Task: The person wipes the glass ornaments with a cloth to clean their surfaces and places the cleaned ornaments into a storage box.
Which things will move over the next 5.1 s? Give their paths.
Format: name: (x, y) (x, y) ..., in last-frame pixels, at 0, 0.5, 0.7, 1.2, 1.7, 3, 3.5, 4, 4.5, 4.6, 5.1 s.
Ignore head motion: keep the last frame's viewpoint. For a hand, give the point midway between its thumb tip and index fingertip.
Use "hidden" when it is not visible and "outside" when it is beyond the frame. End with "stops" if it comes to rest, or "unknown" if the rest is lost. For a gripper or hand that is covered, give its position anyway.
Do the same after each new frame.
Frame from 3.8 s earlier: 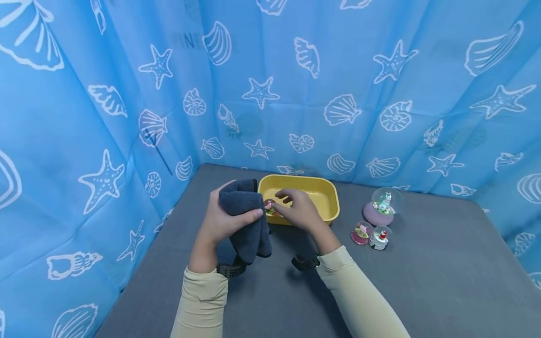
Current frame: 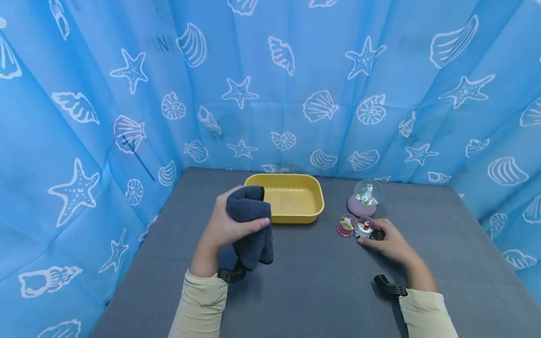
dark gray cloth: (250, 224) (251, 224) (252, 224) (251, 225) (255, 229) (274, 233) (272, 232) (268, 230) (264, 230) stops
small snow globe with white base and red figure: (364, 229) (365, 229) (367, 228) (370, 220) (347, 219) (301, 215) (295, 215) (291, 213) (287, 213) stops
left hand: (268, 208) (269, 208) (270, 208) (269, 207) (273, 212) (294, 217) (292, 214) (289, 212) (285, 210) stops
right hand: (368, 233) (368, 232) (369, 230) (372, 223) (347, 220) (310, 216) (301, 216) (302, 214) (298, 215) stops

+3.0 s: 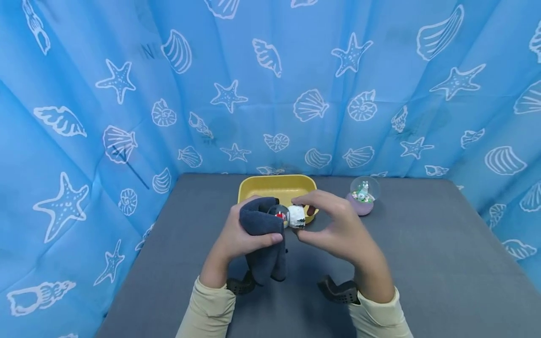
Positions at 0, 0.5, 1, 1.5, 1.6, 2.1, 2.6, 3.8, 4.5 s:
dark gray cloth: (264, 237) (262, 236) (258, 234) (254, 233) stops
small snow globe with white base and red figure: (287, 217) (283, 218) (280, 216) (276, 215) stops
left hand: (284, 220) (281, 216) (278, 214) (274, 213) stops
right hand: (300, 218) (291, 218) (291, 216) (287, 217) (287, 217) (284, 216) (285, 215) (284, 220) (283, 215)

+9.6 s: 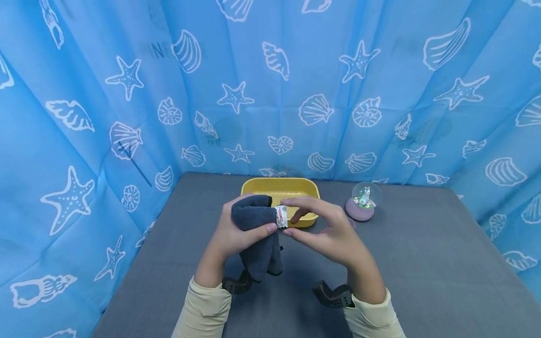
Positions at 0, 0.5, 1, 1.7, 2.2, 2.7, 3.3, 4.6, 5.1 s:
small snow globe with white base and red figure: (280, 217) (279, 215) (279, 218) (278, 219) (281, 218) (302, 208) (304, 202) (294, 208) (291, 208)
right hand: (291, 220) (290, 215) (287, 218) (285, 222) (291, 221) (309, 203) (312, 194) (300, 213) (301, 214)

